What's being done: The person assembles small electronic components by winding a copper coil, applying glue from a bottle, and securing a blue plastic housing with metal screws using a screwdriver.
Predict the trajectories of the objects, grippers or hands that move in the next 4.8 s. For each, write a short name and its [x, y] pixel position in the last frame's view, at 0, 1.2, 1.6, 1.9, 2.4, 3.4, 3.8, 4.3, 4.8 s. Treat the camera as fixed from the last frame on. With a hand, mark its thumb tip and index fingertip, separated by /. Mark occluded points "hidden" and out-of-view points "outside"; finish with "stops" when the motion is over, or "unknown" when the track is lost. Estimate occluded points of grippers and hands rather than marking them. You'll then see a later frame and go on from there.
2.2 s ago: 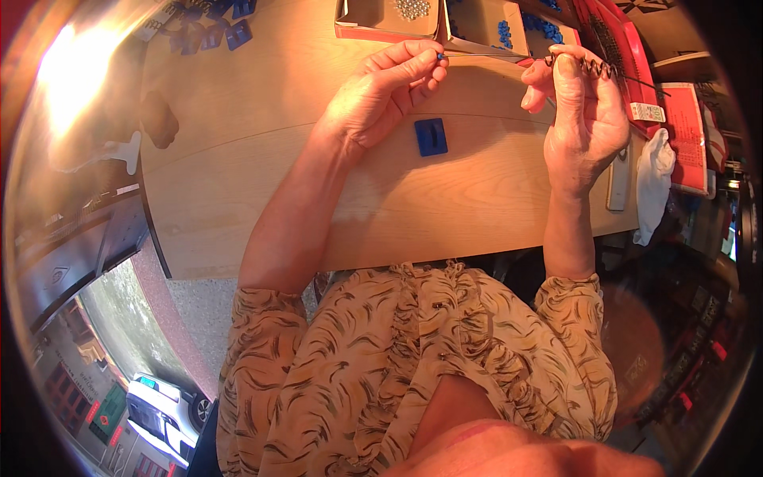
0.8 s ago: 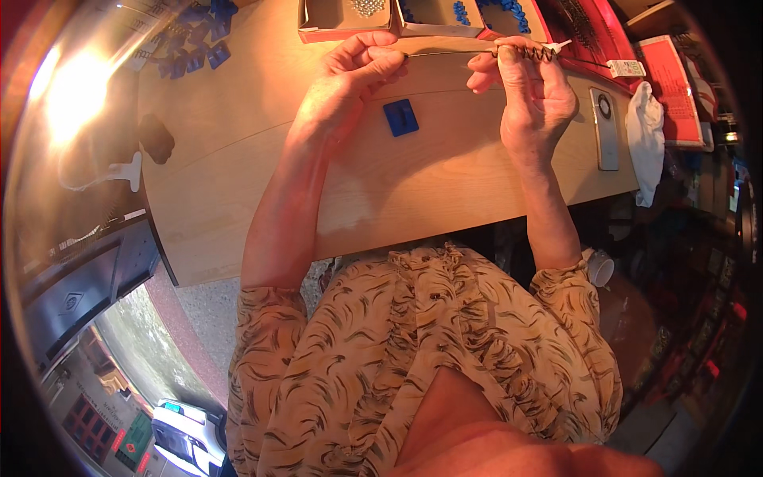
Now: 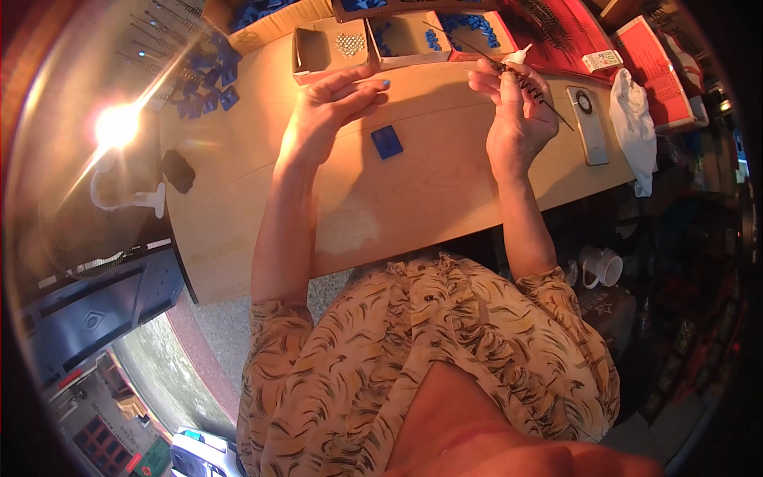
black wire with coiled spring: [520, 81] [506, 101] [483, 121] [487, 129] [498, 139] [529, 123] [504, 121] [507, 118] [515, 111]
tiny blue plastic cap: [385, 83] [434, 99] [434, 99] [434, 99] [434, 99] [408, 84] [395, 78] [398, 81] [404, 88]
left hand: [374, 89]/[374, 73] [340, 95]/[341, 108] [281, 94]/[321, 94] [311, 109]/[318, 97] [326, 107]/[335, 115] [428, 95]/[421, 87] [383, 75]/[401, 84] [384, 79]/[403, 83] [388, 87]/[401, 89]
right hand: [507, 77]/[507, 65] [494, 99]/[495, 87] [496, 133]/[482, 121] [498, 141]/[479, 128] [490, 139]/[485, 124] [505, 112]/[504, 101] [495, 116]/[495, 99] [509, 112]/[499, 100] [517, 106]/[513, 101]

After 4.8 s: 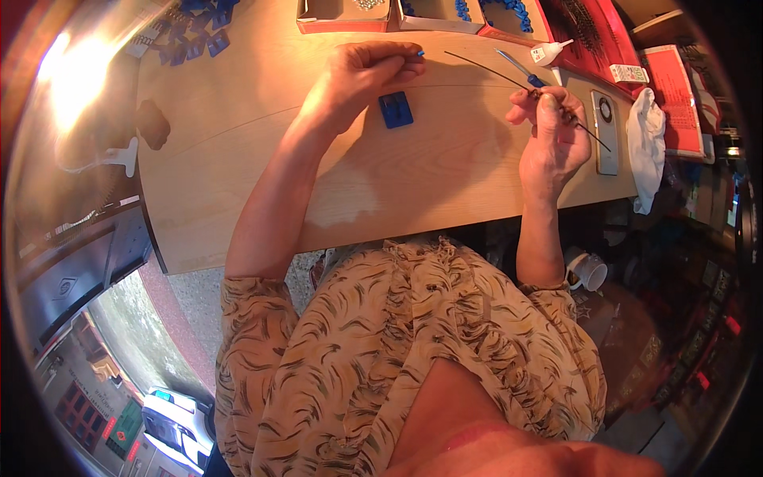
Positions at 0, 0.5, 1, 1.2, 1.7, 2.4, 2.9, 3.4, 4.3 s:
black wire with coiled spring: [552, 106] [499, 99] [503, 112] [511, 125] stops
tiny blue plastic cap: [421, 54] [452, 51] stops
white cloth: [646, 145] [646, 145] [646, 145] [646, 145] [655, 142] [650, 324] [654, 320] [652, 318] [663, 153]
left hand: [404, 50]/[417, 54] [381, 62]/[369, 53] [348, 85]/[342, 103] [313, 82]/[322, 113] [361, 57]/[430, 66] [637, 364]/[637, 331] [567, 393]/[633, 380] [613, 337]/[623, 344] [411, 162]/[390, 169]
right hand: [548, 99]/[543, 93] [495, 113]/[487, 96] [504, 124]/[491, 102] [526, 125]/[516, 103] [666, 162]/[669, 174] [645, 321]/[664, 329] [647, 321]/[661, 310] [658, 306]/[666, 273] [703, 138]/[695, 151]

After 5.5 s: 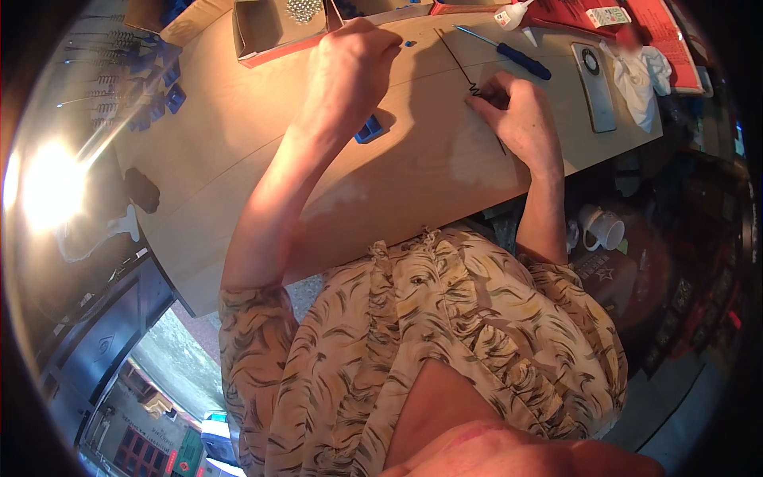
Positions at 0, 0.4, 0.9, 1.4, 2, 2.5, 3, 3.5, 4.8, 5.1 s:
black wire with coiled spring: [479, 97] [500, 98] [474, 113] [431, 125] [465, 77] [463, 61] [456, 53] [442, 66] [426, 161] [423, 174]
tiny blue plastic cap: [410, 43] [392, 43] [365, 44] [311, 49] [307, 57] [327, 60] [328, 61] [333, 61] [328, 40] [319, 56]
left hand: [394, 48]/[396, 40] [403, 40]/[400, 40] [345, 45]/[359, 39] [297, 54]/[318, 52] [298, 61]/[315, 56] [314, 61]/[330, 59] [315, 61]/[333, 61] [320, 61]/[334, 64] [297, 50]/[317, 45] [303, 55]/[321, 57]
right hand: [473, 100]/[487, 97] [490, 101]/[494, 98] [473, 110]/[461, 105] [458, 105]/[435, 85] [484, 75]/[461, 47] [469, 58]/[449, 34] [458, 53]/[442, 29] [442, 64]/[434, 38] [422, 124]/[410, 114] [419, 135]/[404, 125]

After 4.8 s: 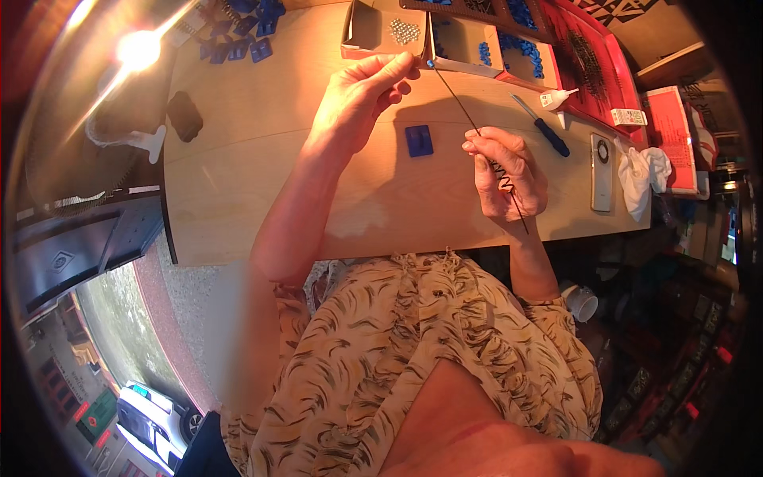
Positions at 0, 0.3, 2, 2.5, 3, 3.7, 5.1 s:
black wire with coiled spring: [497, 167] [491, 174] [522, 59] [521, 60] [524, 61] [559, 160] [546, 150]
tiny blue plastic cap: [430, 63] [421, 72] [468, 91] [468, 92] [469, 92] [442, 116] [422, 132]
left hand: [404, 59]/[417, 64] [409, 65]/[417, 74] [328, 75]/[323, 75] [329, 75]/[324, 74] [334, 72]/[327, 74] [407, 111]/[413, 108] [421, 135]/[423, 144]
right hand: [481, 152]/[482, 139] [476, 160]/[474, 145] [506, 63]/[503, 62] [504, 67]/[501, 63] [509, 67]/[504, 62] [539, 155]/[532, 136] [526, 148]/[520, 131]

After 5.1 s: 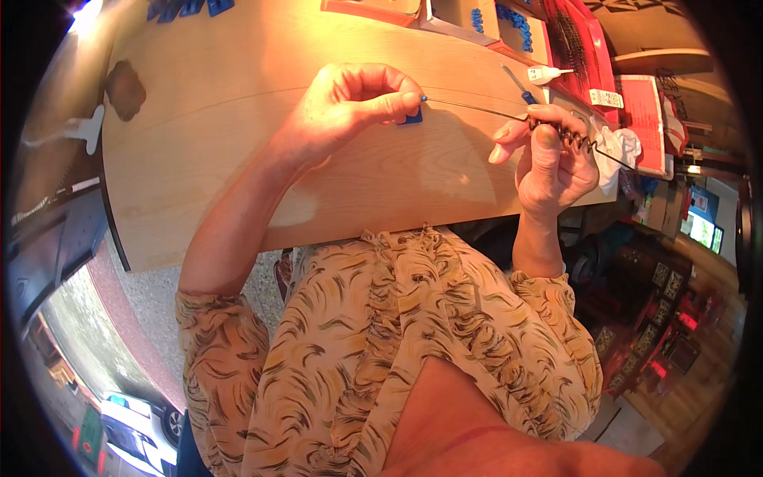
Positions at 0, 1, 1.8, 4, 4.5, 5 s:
black wire with coiled spring: [563, 132] [540, 60] [496, 78] [496, 67] stops
tiny blue plastic cap: [423, 98] [479, 76] hidden hidden hidden hidden
square blue plastic housing: [411, 116] [411, 116] [411, 116] [406, 107] [388, 46] [400, 53]
left hand: [420, 101]/[418, 111] [314, 36]/[312, 24] [321, 25]/outside [392, 122]/[405, 84] [374, 65]/[388, 27] [379, 71]/[397, 27]
right hand: [541, 127]/[536, 109] [522, 59]/[516, 56] [496, 73]/[481, 57] outside outside [458, 74]/[455, 56]

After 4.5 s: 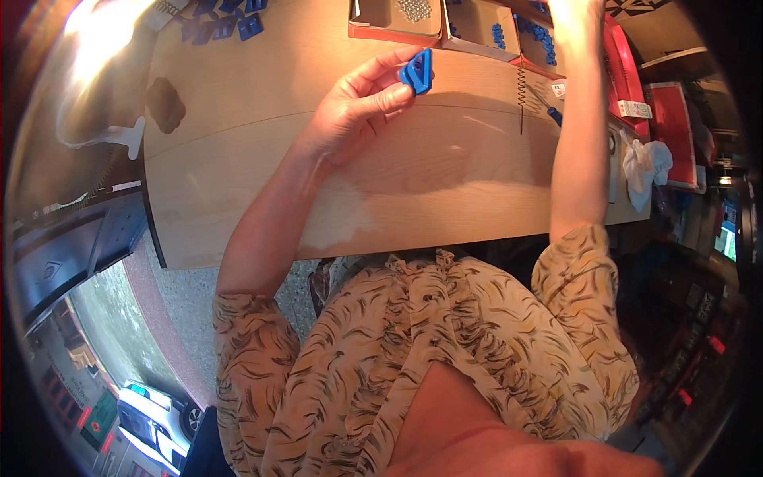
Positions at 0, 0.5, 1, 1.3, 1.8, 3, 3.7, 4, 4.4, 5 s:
square blue plastic housing: [417, 73] [429, 80] [422, 88] [423, 93] [416, 106] [417, 101] stops
narrow blue plastic insert: hidden [475, 82] [498, 91] [484, 89] [443, 110] [424, 106] stops
left hand: [405, 91]/[417, 52] [410, 97]/[426, 53] [422, 97]/[424, 66] [427, 109]/[423, 72] [410, 95]/[408, 81] [417, 104]/[417, 86] [379, 71]/[397, 54] [361, 64]/[356, 78] [341, 52]/[342, 96] [375, 66]/[374, 100]
right hand: outside [482, 99]/[479, 82] [514, 100]/[495, 89] [496, 100]/[485, 89] [452, 121]/[451, 111] [425, 118]/[434, 116] [473, 123]/[480, 117] [564, 121]/[559, 115] [627, 51]/[622, 45] outside

